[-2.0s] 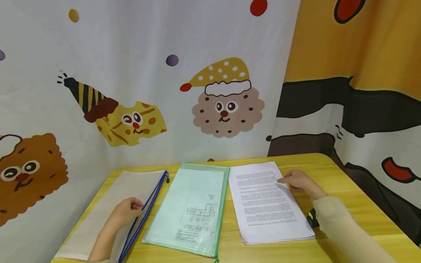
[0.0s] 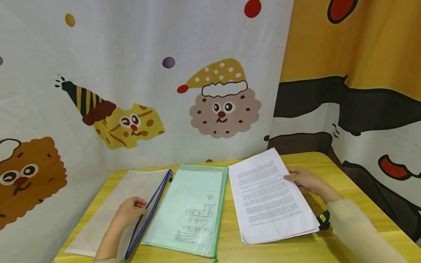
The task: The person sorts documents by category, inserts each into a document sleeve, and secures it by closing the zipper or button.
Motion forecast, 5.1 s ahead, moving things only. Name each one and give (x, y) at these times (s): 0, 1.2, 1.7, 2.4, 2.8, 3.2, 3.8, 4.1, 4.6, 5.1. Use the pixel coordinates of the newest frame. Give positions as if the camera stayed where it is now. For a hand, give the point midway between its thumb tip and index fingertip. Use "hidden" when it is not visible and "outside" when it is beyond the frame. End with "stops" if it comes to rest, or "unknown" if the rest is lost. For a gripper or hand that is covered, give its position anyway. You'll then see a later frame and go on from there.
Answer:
translucent white document pouch with blue zipper: (121, 211) (126, 208) (130, 208) (131, 209) (132, 210) (132, 213) (135, 207) (135, 207) (137, 208) (138, 209)
stack of printed white papers: (270, 197) (229, 203) (213, 208) (203, 207) (193, 202) (189, 200) (182, 202) (180, 203) (172, 204) (161, 206)
left hand: (146, 209) (150, 205) (153, 204) (156, 205) (157, 206) (159, 204) (159, 202) (156, 202) (162, 201) (164, 202)
right hand: (284, 176) (243, 177) (228, 184) (221, 183) (215, 182) (211, 180) (203, 183) (198, 201) (186, 202) (173, 206)

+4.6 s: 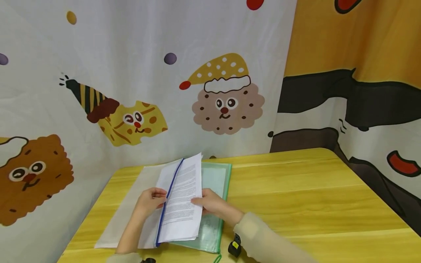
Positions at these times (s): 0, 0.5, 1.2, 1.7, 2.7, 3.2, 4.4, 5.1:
translucent white document pouch with blue zipper: (141, 204) (143, 206) (143, 206) (143, 205) (148, 205) stops
stack of printed white papers: (175, 200) (164, 203) (160, 205) (156, 205) (153, 205) stops
right hand: (189, 199) (177, 203) (179, 197) (180, 197) (175, 204) (175, 204) (200, 158) (198, 162)

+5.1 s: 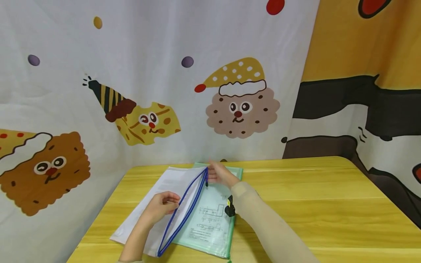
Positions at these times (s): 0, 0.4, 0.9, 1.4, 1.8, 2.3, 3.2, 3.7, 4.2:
left hand: (179, 203) (181, 207) (192, 203) (207, 192) (205, 188) (210, 185) (209, 198) (200, 209) (189, 229)
right hand: (209, 164) (207, 170) (209, 171) (209, 172) (207, 173) (206, 175) (211, 175) stops

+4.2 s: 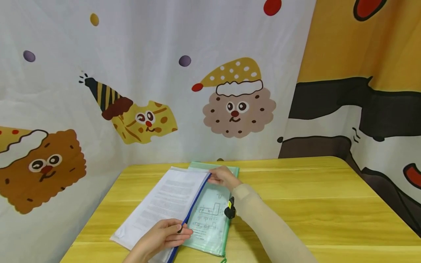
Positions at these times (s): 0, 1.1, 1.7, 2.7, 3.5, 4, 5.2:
translucent white document pouch with blue zipper: (163, 210) (163, 205) (160, 203) (144, 206) (140, 206) stops
stack of printed white papers: (164, 209) (163, 204) (161, 202) (145, 206) (142, 205) stops
left hand: (185, 227) (148, 253) outside unknown
right hand: (210, 172) (210, 171) (209, 171) (194, 173) (189, 173) (186, 174) (222, 159)

